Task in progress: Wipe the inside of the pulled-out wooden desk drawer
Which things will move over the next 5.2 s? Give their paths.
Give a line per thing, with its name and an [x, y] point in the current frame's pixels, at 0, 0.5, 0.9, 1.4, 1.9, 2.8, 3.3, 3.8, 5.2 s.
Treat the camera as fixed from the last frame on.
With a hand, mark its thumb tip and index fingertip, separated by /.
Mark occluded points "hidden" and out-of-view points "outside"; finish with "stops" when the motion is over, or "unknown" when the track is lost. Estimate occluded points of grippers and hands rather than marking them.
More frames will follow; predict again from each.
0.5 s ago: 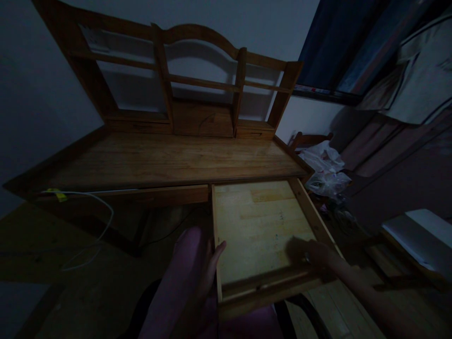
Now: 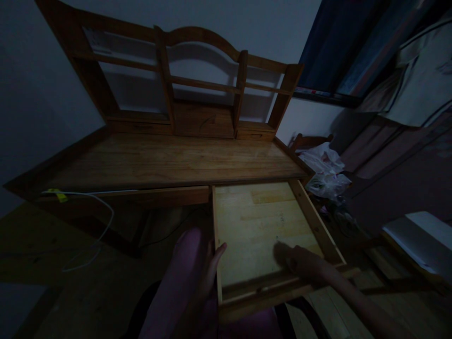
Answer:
crumpled white wipe: [290, 263] [271, 272] [251, 212] [220, 189] [219, 198] [222, 237] [224, 281] [225, 287] hidden
right hand: [293, 263]/[288, 263] [277, 275]/[276, 281] [258, 219]/[251, 216] [217, 189]/[219, 188] [217, 203]/[219, 201] [224, 244]/[222, 239] [228, 287]/[227, 281] [232, 291]/[226, 290] unknown

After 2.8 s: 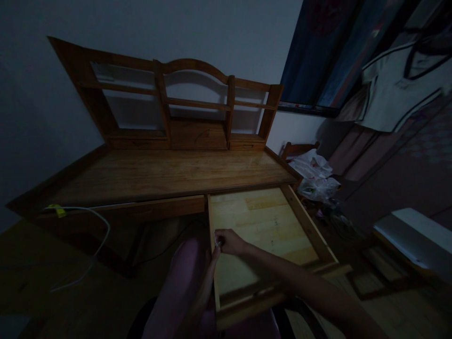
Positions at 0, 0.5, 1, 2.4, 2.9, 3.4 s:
crumpled white wipe: [218, 244] [222, 287] [223, 294] hidden hidden hidden
left hand: [217, 246]/[219, 242] [217, 248]/[220, 246] [222, 255]/[221, 251] [220, 251]/[221, 247] [220, 251]/[223, 244] [221, 250]/[220, 243]
right hand: [220, 250]/[219, 245] [226, 293]/[224, 287] [229, 298]/[223, 297] unknown

